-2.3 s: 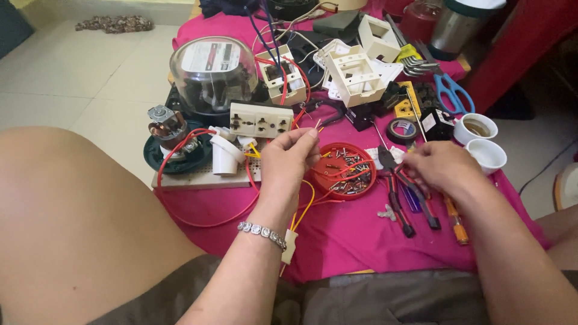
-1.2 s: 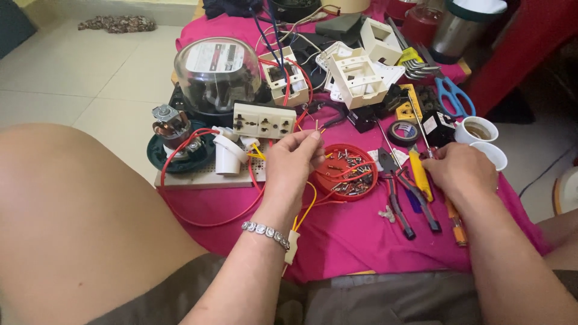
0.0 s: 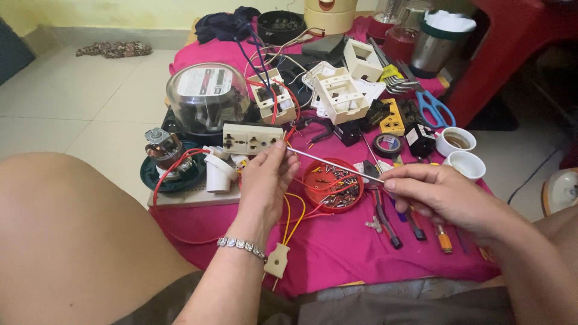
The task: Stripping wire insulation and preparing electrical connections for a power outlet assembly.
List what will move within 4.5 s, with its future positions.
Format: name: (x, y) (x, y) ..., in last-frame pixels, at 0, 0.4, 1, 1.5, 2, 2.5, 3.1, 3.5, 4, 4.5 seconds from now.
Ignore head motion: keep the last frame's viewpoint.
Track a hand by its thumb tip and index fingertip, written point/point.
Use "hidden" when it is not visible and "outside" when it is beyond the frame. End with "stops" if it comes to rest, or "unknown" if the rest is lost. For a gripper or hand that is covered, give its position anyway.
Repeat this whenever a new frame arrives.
long screwdriver with red handle: (379, 181) (382, 182) (377, 190) (375, 194) (375, 195) (374, 198) (373, 197) (372, 194) (371, 193) (373, 190)
red and yellow wires with stripped ends: (284, 143) (288, 140) (288, 143) (295, 148) (297, 152) (300, 156) stops
left hand: (279, 143)/(286, 146) (282, 142)/(290, 142) (285, 146)/(291, 145) (295, 150)/(302, 151) (301, 152)/(308, 155) (307, 155)/(312, 158) (309, 157)/(315, 159) (312, 158)/(317, 162) (315, 161)/(319, 162) (311, 157)/(314, 160)
right hand: (394, 184)/(380, 184) (396, 177)/(393, 197) (386, 183)/(386, 213) (380, 196)/(377, 210) (376, 197)/(374, 208) (372, 201)/(369, 204) (369, 201)/(367, 204) (372, 200)/(365, 197) (370, 197)/(367, 200) (374, 193)/(366, 190)

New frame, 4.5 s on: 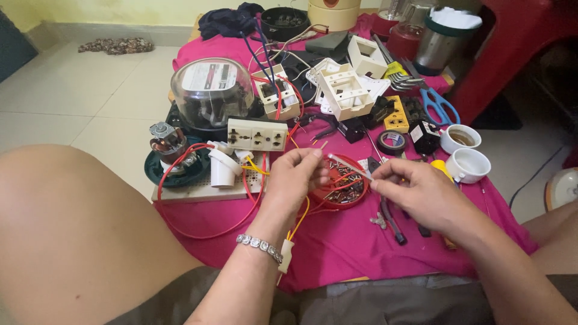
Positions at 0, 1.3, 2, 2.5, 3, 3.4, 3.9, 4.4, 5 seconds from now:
long screwdriver with red handle: (379, 184) (396, 178) (397, 178) (396, 177) (396, 177) (398, 175) (412, 176) (407, 178) (401, 183)
red and yellow wires with stripped ends: (309, 153) (310, 171) (310, 171) (309, 171) (309, 169) (308, 168) (307, 163) (309, 170) (307, 169)
left hand: (317, 151)/(320, 155) (353, 182)/(354, 167) (355, 178)/(351, 167) (352, 175)/(348, 164) (354, 173)/(348, 163) (354, 167)/(347, 161) (326, 166)/(329, 159) (347, 169)/(350, 164) (345, 168)/(350, 162)
right hand: (380, 188)/(372, 184) (366, 173)/(365, 173) (366, 175)/(364, 166) (367, 174)/(363, 167) (365, 168)/(363, 161) (370, 165)/(366, 159) (386, 158)/(382, 157) (385, 162)/(379, 162) (377, 157)/(373, 161)

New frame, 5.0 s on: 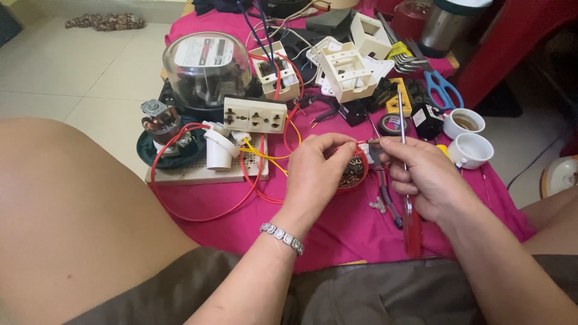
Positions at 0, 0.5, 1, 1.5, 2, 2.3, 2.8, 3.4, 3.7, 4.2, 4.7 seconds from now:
long screwdriver with red handle: (406, 166) (404, 166) (402, 163) (405, 159) (403, 157) stops
left hand: (349, 149)/(353, 144) (350, 151)/(355, 146) (351, 152)/(355, 147) (349, 151)/(354, 144) (349, 151)/(352, 143) (347, 156)/(351, 149) stops
right hand: (383, 139)/(378, 143) (380, 140)/(376, 145) (376, 141)/(373, 145) (376, 143)/(371, 139) (374, 143)/(369, 138) (373, 147)/(367, 137) (372, 151)/(366, 141) (374, 154)/(366, 146) stops

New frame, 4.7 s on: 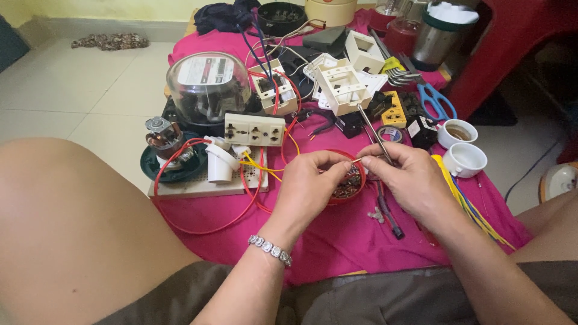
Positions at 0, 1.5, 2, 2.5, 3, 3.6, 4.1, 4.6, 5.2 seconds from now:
long screwdriver with red handle: (394, 168) (388, 174) (384, 176) (384, 165) (393, 165) (379, 167) (379, 168) (378, 171) (380, 175)
red and yellow wires with stripped ends: (305, 160) (300, 133) (293, 131) (290, 133) (291, 135) stops
left hand: (345, 170)/(349, 164) (304, 131)/(303, 130) (292, 125)/(291, 125) (281, 124)/(286, 122) (276, 125)/(282, 122) (281, 125)/(286, 124) (285, 127)/(290, 124) (286, 127)/(292, 127) (291, 129)/(296, 126)
right hand: (369, 167)/(361, 156) (375, 168)/(381, 150) (370, 177)/(364, 165) (381, 167)/(365, 153) (394, 175)/(388, 171) (380, 175)/(376, 170) (379, 177)/(376, 173) (380, 176)/(372, 176) (378, 182)/(382, 183)

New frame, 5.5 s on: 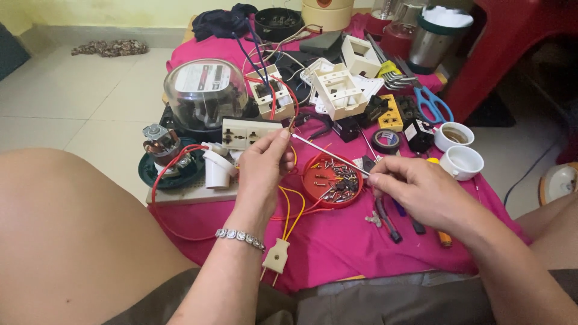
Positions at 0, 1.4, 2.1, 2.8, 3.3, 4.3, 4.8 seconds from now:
left hand: (285, 135)/(291, 133) (290, 134)/(290, 132) (293, 135)/(293, 133) (295, 137)/(295, 133) (296, 137)/(296, 134) (299, 134)/(300, 130) (300, 133)/(302, 130)
right hand: (375, 179)/(371, 190) (368, 190)/(364, 183) (374, 179)/(365, 186) (373, 177)/(362, 185) (368, 181)/(357, 182) (366, 179)/(353, 183) (364, 177)/(349, 187)

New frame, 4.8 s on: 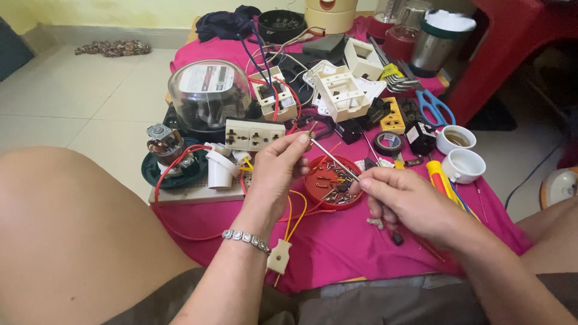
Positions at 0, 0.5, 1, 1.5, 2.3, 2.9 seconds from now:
long screwdriver with red handle: (370, 190) (369, 189) (377, 185) (377, 184) (380, 200) (378, 197)
left hand: (304, 137)/(306, 133) (304, 137)/(308, 133) (309, 145)/(311, 139) (310, 144)/(313, 142) (311, 140)/(320, 138) (310, 135)/(319, 133)

